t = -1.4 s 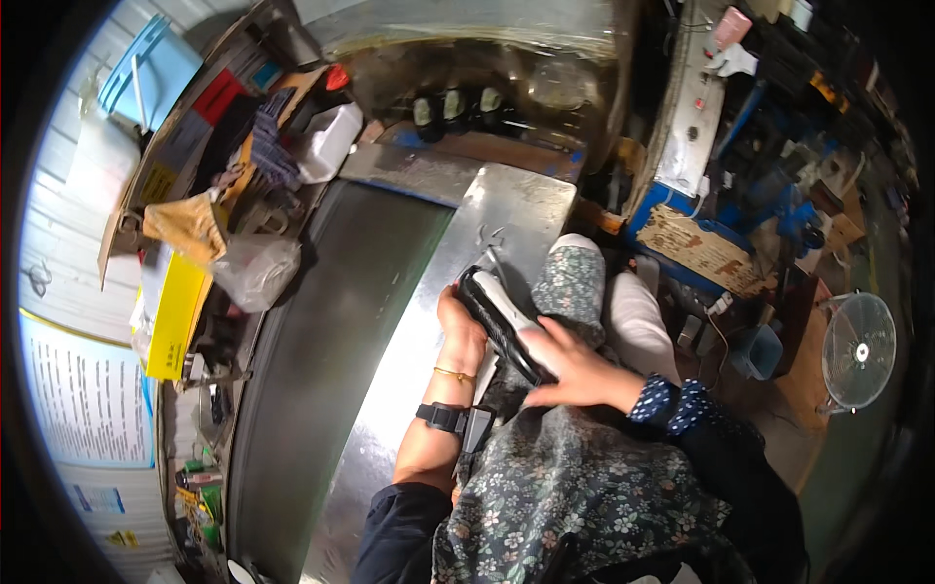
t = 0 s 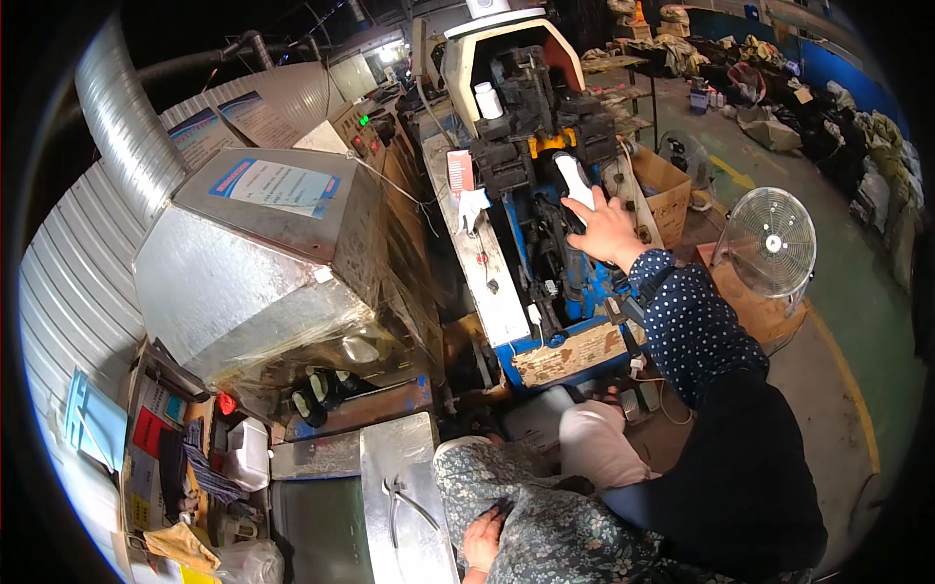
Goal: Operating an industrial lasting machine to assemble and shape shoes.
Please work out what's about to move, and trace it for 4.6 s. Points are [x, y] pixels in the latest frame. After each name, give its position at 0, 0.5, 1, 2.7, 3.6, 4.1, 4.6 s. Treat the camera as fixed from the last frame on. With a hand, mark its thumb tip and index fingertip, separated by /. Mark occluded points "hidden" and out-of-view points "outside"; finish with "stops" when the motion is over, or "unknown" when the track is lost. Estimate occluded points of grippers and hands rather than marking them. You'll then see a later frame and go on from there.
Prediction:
black shoe with white insole on a green last: [576, 185] [559, 170] hidden [552, 153] [573, 183] [443, 430] [465, 536]
left hand: [504, 528]/[504, 517] [506, 533]/[504, 516] [425, 582]/[416, 577] [502, 504]/[494, 495] [508, 496]/[503, 493] [397, 456]/[419, 429] [471, 532]/[452, 514]
right hand: [575, 239]/[567, 200] [560, 200]/[549, 171] [545, 240]/[537, 225] [545, 181]/[559, 153] [583, 232]/[590, 187] [507, 488]/[499, 426] [526, 527]/[499, 506]

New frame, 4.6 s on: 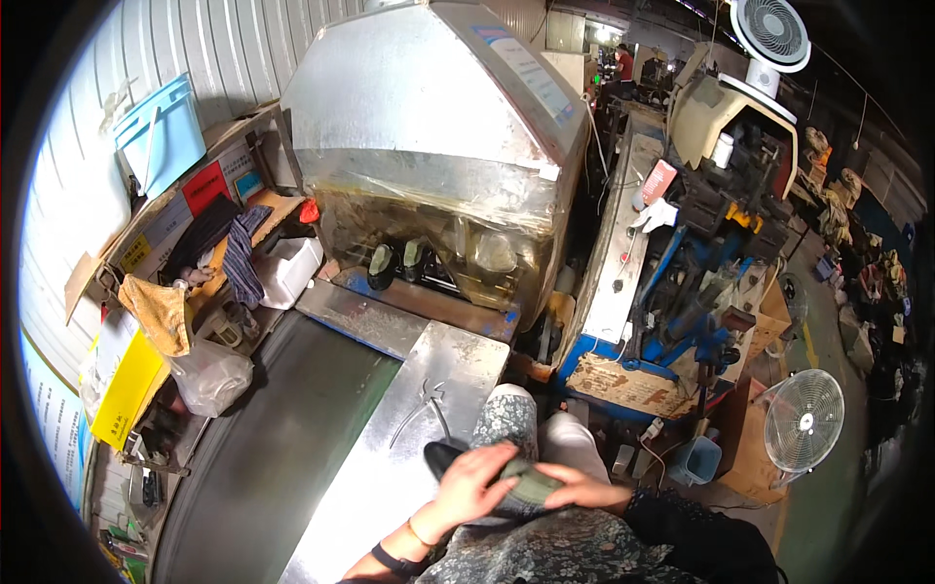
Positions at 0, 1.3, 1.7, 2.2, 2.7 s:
black shoe with white insole on a green last: [494, 477] [491, 313] [468, 303] [451, 295] [451, 295]
left hand: [512, 477]/[508, 450] [534, 357]/[535, 338] [498, 319]/[502, 293] [439, 300]/[483, 283] [444, 389]/[504, 342]
right hand: [545, 500]/[527, 468] [558, 446]/[562, 426] [564, 452]/[570, 442] [561, 455]/[565, 443] [557, 458]/[557, 447]

